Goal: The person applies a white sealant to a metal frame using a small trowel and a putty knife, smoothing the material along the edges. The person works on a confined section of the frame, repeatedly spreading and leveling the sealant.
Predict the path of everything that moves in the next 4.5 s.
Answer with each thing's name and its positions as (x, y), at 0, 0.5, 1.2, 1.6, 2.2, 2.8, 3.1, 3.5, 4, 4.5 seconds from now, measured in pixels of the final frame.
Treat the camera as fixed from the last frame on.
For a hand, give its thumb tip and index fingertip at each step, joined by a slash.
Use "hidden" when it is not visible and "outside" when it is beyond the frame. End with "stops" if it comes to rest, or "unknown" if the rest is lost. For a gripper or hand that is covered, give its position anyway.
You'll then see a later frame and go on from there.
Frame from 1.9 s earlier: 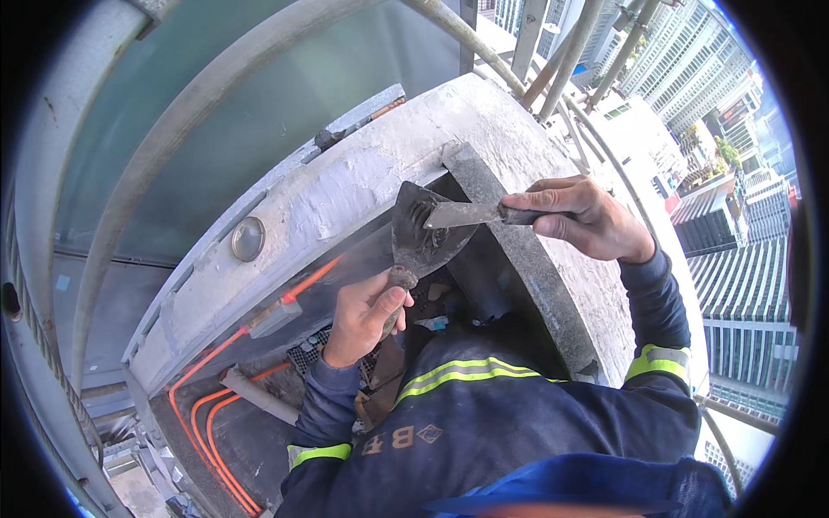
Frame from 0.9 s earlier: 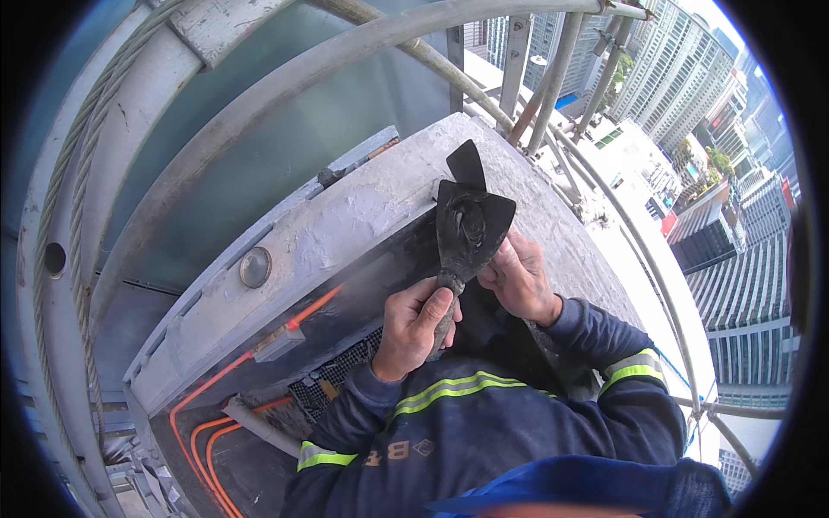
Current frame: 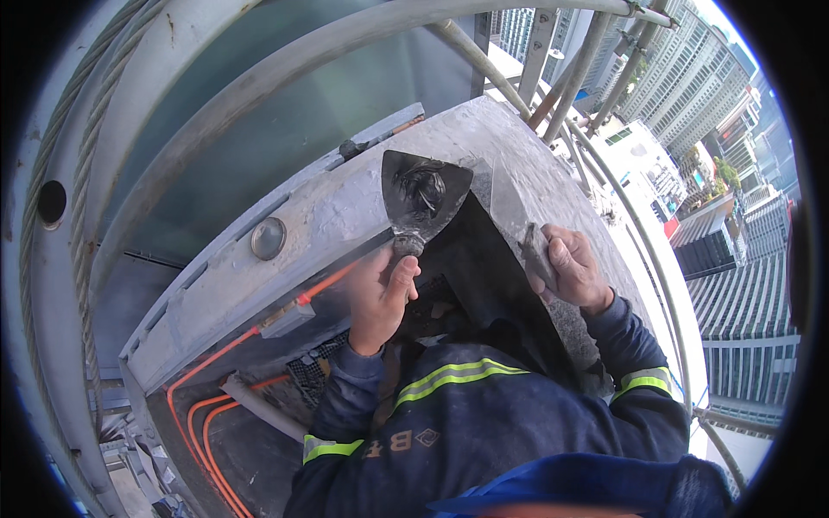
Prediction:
wide-bladed putty knife: (414, 224) (385, 233) (360, 263) (349, 263) (333, 285) (349, 293) (348, 288) (346, 244) (365, 225) (333, 257)
narrow-bladed putty knife: (525, 231) (492, 226) (437, 232) (430, 245) (444, 122) (447, 130) (448, 132) (425, 177) (436, 214) (433, 128)
left hand: (412, 255)/(419, 260) (387, 271)/(374, 257) (357, 292)/(350, 294) (341, 287)/(333, 294) (334, 310)/(336, 322) (350, 317)/(352, 315) (349, 312)/(353, 315) (346, 276)/(336, 277) (358, 252)/(344, 247) (335, 288)/(334, 293)
right hand: (551, 247)/(530, 264) (513, 239)/(503, 256) (490, 248)/(455, 227) (494, 252)/(453, 233) (463, 135)/(452, 121) (462, 144)/(448, 128) (468, 143)/(453, 130) (467, 187)/(443, 167) (480, 224)/(449, 206) (450, 140)/(439, 126)

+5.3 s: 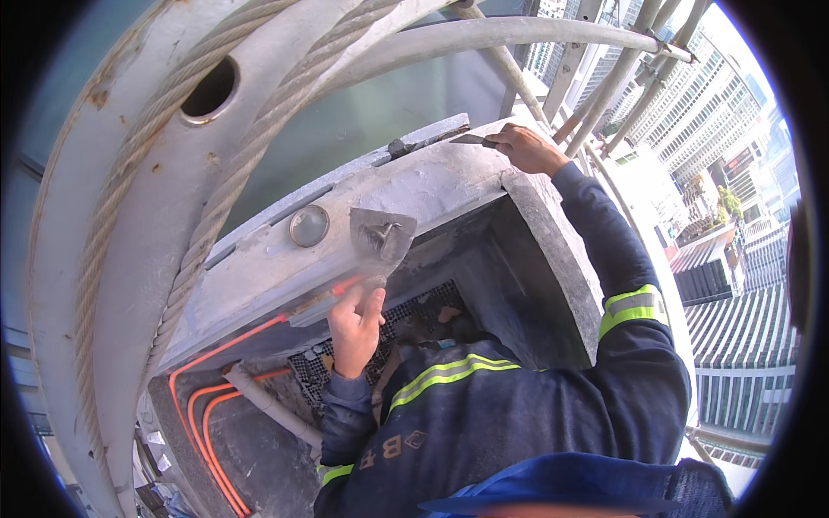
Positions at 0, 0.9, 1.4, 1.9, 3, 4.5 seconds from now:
wide-bladed putty knife: (377, 263) (420, 219) (396, 258) (371, 281) (376, 284) (371, 298)
narrow-bladed putty knife: (482, 141) (477, 220) (491, 132) (481, 130) (497, 120) (466, 107)
left hand: (382, 290)/(378, 300) (426, 249)/(408, 240) (404, 286)/(387, 285) (381, 306)/(366, 303) (387, 308)/(369, 302) (387, 321)/(371, 320)
right hand: (498, 146)/(487, 138) (506, 219)/(481, 221) (514, 142)/(505, 130) (499, 139)/(489, 127) (505, 112)/(506, 113) (472, 93)/(469, 90)

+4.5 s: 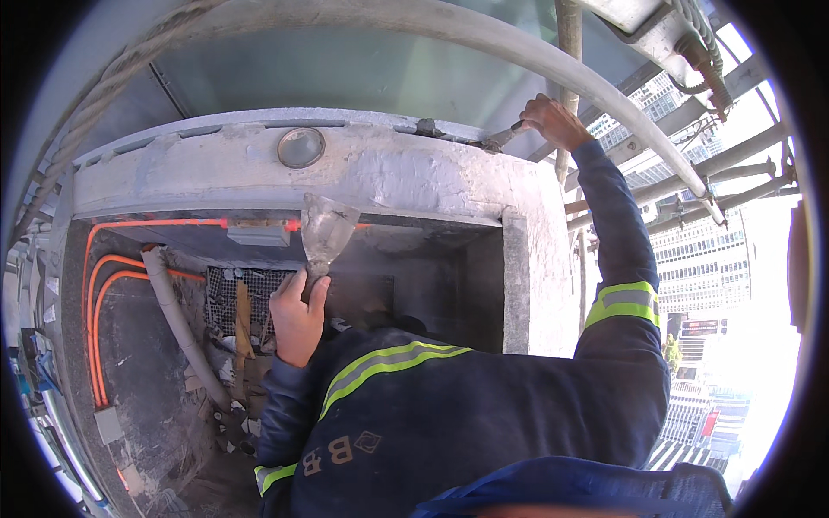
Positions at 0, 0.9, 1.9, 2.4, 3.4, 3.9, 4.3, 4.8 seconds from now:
narrow-bladed putty knife: (510, 133) (503, 139) (500, 128) (501, 117) (497, 141) (516, 141) (495, 138) (511, 147)
right hand: (524, 125)/(524, 121) (525, 140)/(526, 134) (508, 120)/(509, 115) (512, 113)/(515, 108) (506, 146)/(511, 141) (528, 149)/(533, 145) (505, 144)/(508, 139) (520, 154)/(524, 151)

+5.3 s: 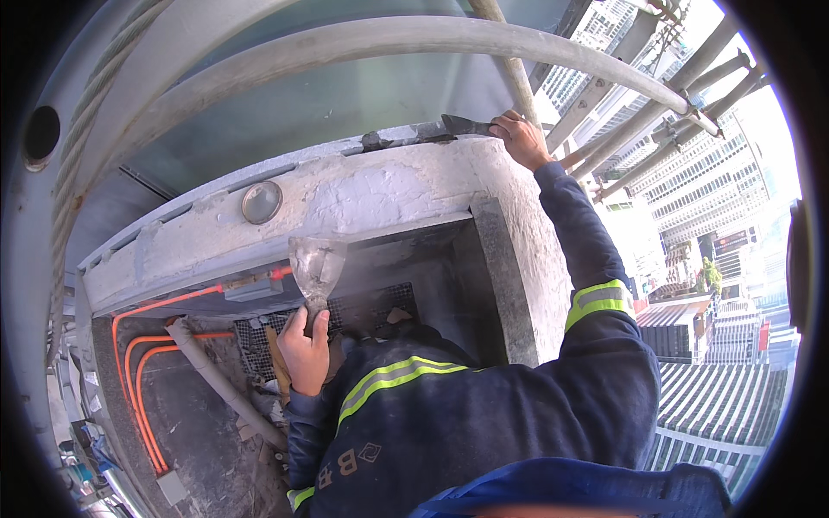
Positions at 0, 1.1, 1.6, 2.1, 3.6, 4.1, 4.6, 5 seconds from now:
wide-bladed putty knife: (316, 286) (373, 253) (344, 239) (300, 247) (303, 211) (294, 214) (329, 259) (277, 227)
narrow-bladed putty knife: (478, 128) (442, 189) (398, 299) (370, 276) (327, 269) (326, 274) (388, 204) (383, 240)
left hand: (320, 311)/(312, 315) (363, 284)/(380, 277) (331, 266)/(352, 269) (308, 287)/(299, 264) (318, 262)/(307, 231) (318, 260)/(297, 229) (339, 294)/(324, 271) (274, 259)/(293, 254)
right hand: (493, 130)/(493, 124) (465, 197)/(450, 224) (416, 335)/(405, 315) (376, 303)/(363, 297) (344, 293)/(333, 309) (342, 300)/(329, 319) (411, 230)/(382, 249) (390, 274)/(385, 250)

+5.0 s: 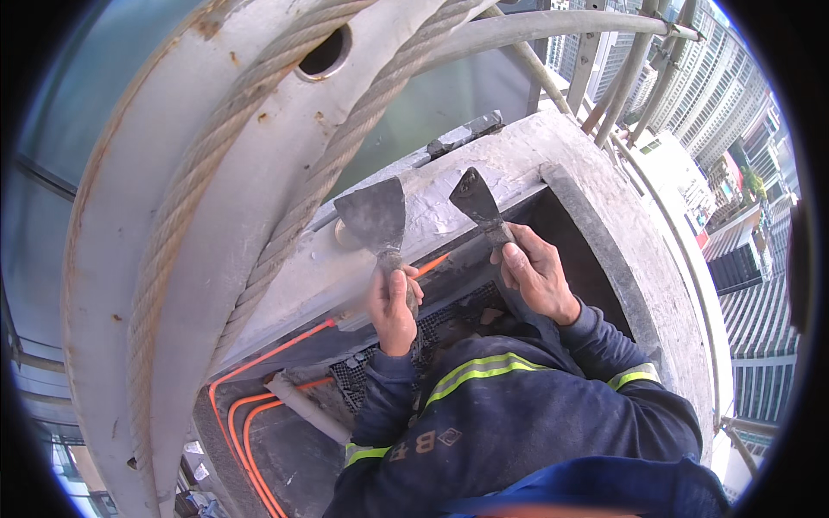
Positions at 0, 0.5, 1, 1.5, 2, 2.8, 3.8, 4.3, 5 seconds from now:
wide-bladed putty knife: (385, 242) (411, 268) (373, 271) (450, 252) (442, 257) (420, 266) (423, 264) (420, 286) (413, 302)
narrow-bladed putty knife: (490, 221) (476, 218) (489, 229) (462, 204) (463, 238) (500, 210) (471, 255) (524, 144) (507, 138)
left hand: (393, 270)/(405, 264) (396, 287)/(399, 293) (357, 297)/(378, 299) (434, 276)/(456, 290) (425, 280)/(444, 300) (396, 284)/(427, 294) (443, 290)/(421, 285) (429, 311)/(410, 303) (425, 323)/(405, 323)
right hand: (508, 246)/(491, 232) (497, 241)/(476, 204) (503, 250)/(489, 214) (478, 251)/(464, 214) (475, 275)/(462, 239) (517, 228)/(485, 236) (487, 280)/(481, 276) (539, 158)/(537, 148) (524, 152)/(507, 135)

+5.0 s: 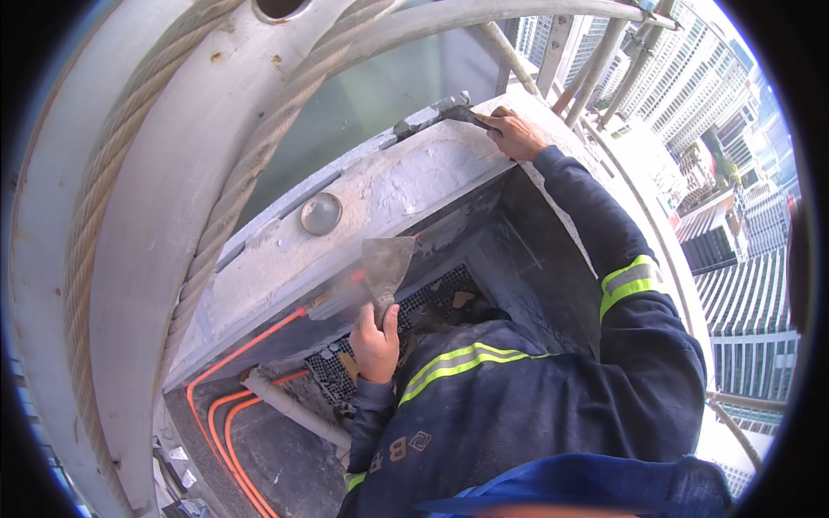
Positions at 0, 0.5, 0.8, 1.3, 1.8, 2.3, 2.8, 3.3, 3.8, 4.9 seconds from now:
narrow-bladed putty knife: (475, 119) (477, 126) (490, 112) (480, 106) (462, 110) (454, 118) (466, 125) (484, 122) (469, 121) (470, 107)
right hand: (492, 133)/(475, 116) (497, 138)/(479, 126) (509, 118)/(497, 111) (494, 113)/(494, 113) (471, 123)/(478, 125) (459, 133)/(471, 135) (477, 148)/(477, 141) (498, 130)/(495, 127) (492, 133)/(472, 121) (475, 95)/(485, 95)

